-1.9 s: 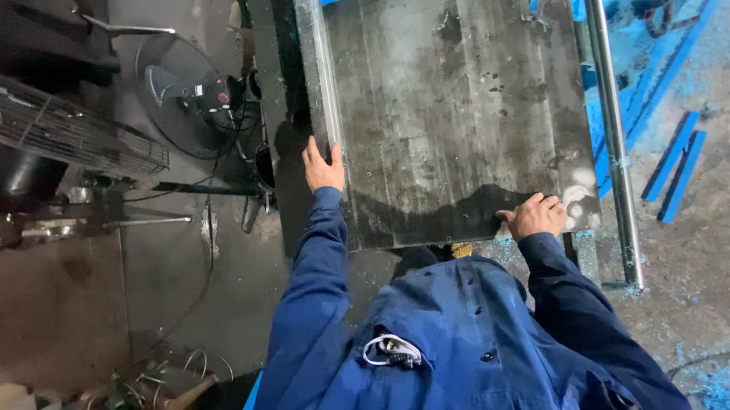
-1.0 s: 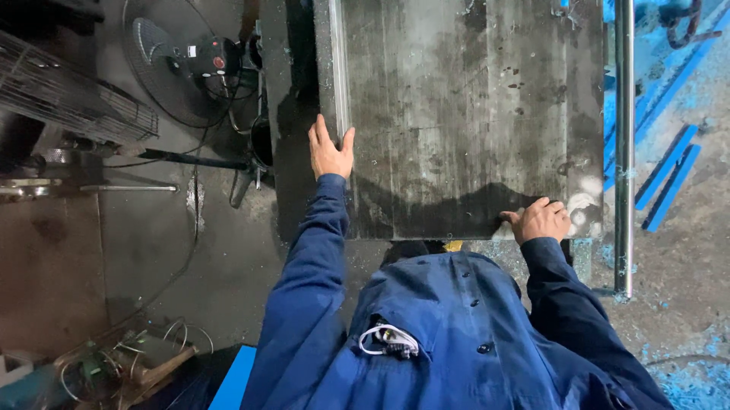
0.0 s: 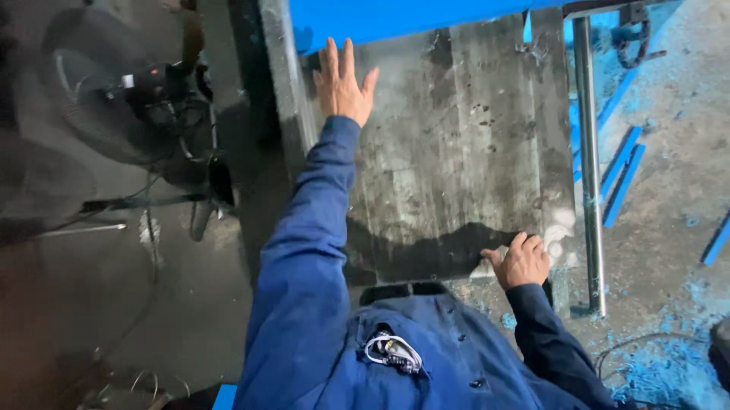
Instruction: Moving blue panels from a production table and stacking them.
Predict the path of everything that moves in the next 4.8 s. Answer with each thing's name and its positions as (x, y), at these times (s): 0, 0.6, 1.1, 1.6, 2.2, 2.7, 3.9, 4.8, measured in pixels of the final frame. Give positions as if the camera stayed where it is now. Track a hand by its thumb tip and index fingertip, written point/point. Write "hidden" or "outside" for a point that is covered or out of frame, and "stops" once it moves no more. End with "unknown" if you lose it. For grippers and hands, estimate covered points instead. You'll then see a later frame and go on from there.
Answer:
blue rectangular panel: (405, 16) (444, 15) (419, 56) (408, 48) (421, 73) (434, 101) (462, 265) (691, 242)
left hand: (375, 70)/(346, 39) (364, 5)/outside unknown
right hand: (483, 253)/(521, 244) (454, 61)/(464, 37) (460, 32)/(468, 35) (431, 32)/(436, 7) (425, 65)/(443, 31) (430, 104)/(450, 71) (547, 280)/(554, 287) (721, 218)/(720, 226)

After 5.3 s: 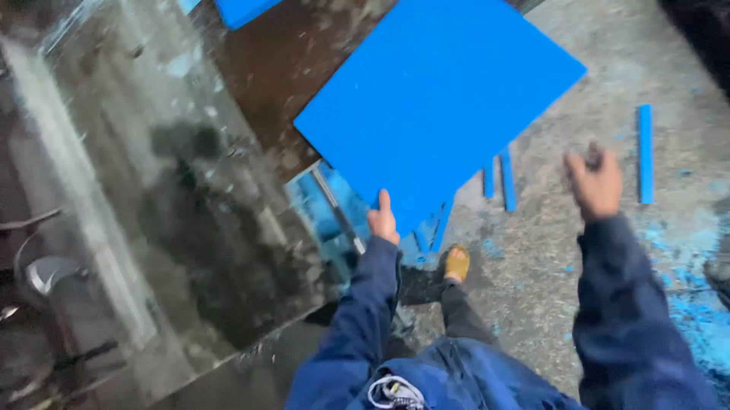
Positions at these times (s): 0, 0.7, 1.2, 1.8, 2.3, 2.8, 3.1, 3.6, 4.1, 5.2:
blue rectangular panel: (433, 97) (465, 1) hidden hidden hidden hidden hidden hidden hidden hidden
left hand: (383, 193)/(387, 210) (429, 229)/(431, 226) (184, 378)/(190, 368) (189, 393)/(188, 390) (124, 311)/(97, 318) (125, 306)/(88, 298) (130, 303)/(111, 293) (131, 298)/(118, 293) stops
right hand: (569, 156)/(590, 146) (522, 331)/(523, 344) (424, 315)/(432, 308) (377, 329)/(385, 334) (347, 329)/(353, 327) (235, 335)/(238, 313) (215, 285)/(201, 251) (210, 268)/(197, 224) stops

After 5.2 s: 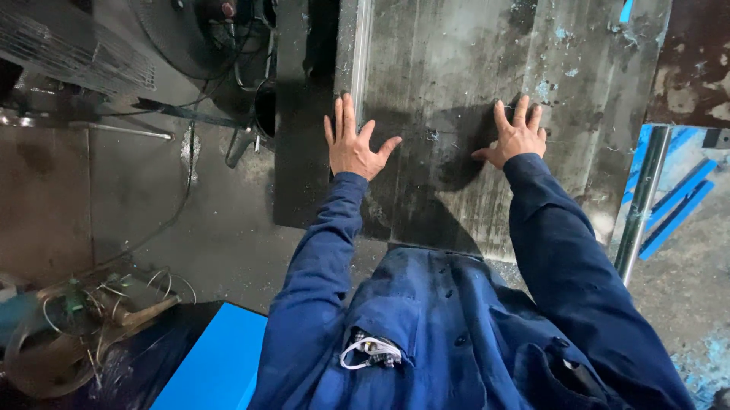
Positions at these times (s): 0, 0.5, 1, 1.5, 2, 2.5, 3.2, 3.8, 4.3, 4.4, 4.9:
blue rectangular panel: hidden outside outside (489, 4) (488, 26) (496, 45) (488, 102) (477, 188) (500, 183) (500, 180) (484, 180)
narrow blue offcut strip: hidden hidden hidden hidden hidden (627, 88) (627, 88) (627, 88) (627, 73) (624, 80) outside
left hand: (398, 140)/(372, 122) (399, 138)/(373, 118) (400, 135)/(376, 116) (400, 135)/(378, 114) (412, 115)/(391, 89) (435, 48)/(429, 26) (423, 134)/(419, 105) (404, 251)/(395, 225) (382, 243)/(348, 224) (383, 243)/(351, 224) (368, 233)/(342, 221)
right hand: (474, 158)/(499, 101) (478, 74)/(496, 33) unknown

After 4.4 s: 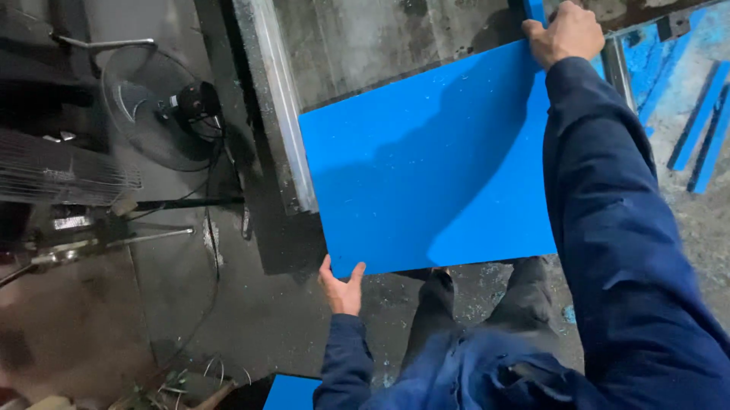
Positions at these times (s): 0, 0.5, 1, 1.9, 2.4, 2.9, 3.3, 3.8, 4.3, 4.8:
blue rectangular panel: (433, 162) (430, 169) (478, 201) outside outside hidden hidden hidden hidden hidden
narrow blue offcut strip: (540, 25) outside outside stops
long blue panel: (293, 393) (293, 393) (293, 393) (293, 393) (293, 393) (293, 393) (293, 393) (293, 393) (293, 393) outside
left hand: (360, 265)/(324, 256) (346, 260)/(321, 257) (381, 285)/(372, 290) (686, 163)/(666, 194) outside outside (709, 338)/(689, 325) outside outside outside
right hand: (534, 21)/(561, 18) outside (545, 246)/(529, 240) outside outside outside outside outside (309, 366)/(294, 368) (288, 395)/(276, 379)

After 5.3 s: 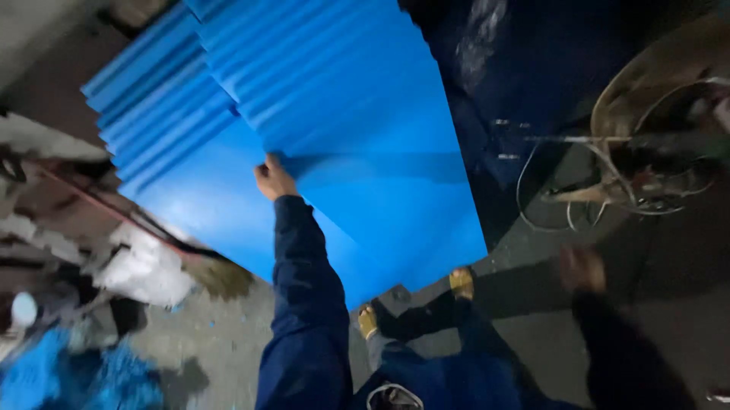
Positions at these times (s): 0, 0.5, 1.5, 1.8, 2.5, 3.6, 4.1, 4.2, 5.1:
long blue panel: (376, 188) (396, 164) (454, 324) outside outside outside outside outside outside
left hand: (270, 150)/(271, 156) (271, 148)/(278, 157) outside outside outside outside outside outside outside
right hand: (559, 253)/(560, 260) (450, 64)/(451, 49) (553, 322)/(530, 305) outside (466, 323)/(465, 320) outside outside outside outside

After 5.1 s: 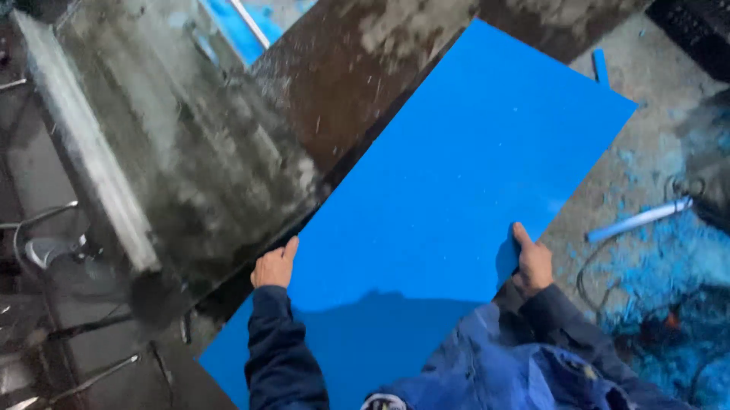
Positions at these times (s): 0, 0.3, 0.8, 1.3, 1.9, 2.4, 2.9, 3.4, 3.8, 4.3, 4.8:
long blue panel: (416, 228) (489, 125) (527, 60) (464, 55) (316, 35) (316, 35) (316, 35) hidden hidden hidden hidden
left hand: (295, 237)/(287, 257) (348, 157)/(340, 177) (410, 50)/(395, 46) (414, 195)/(404, 151) (367, 260)/(347, 245) (298, 399)/(290, 401) (225, 333)/(217, 331) (134, 222)/(113, 213) (137, 227)/(123, 217) stops
right hand: (518, 223)/(510, 224) (568, 142)/(563, 141) (639, 54)/(620, 57) (615, 12)/(594, 17) (455, 183)/(465, 163) (301, 213)/(288, 182) (264, 206)/(252, 168) (261, 197)/(259, 159) (252, 198)/(248, 155) (255, 197)/(252, 151) (258, 196)/(255, 148)

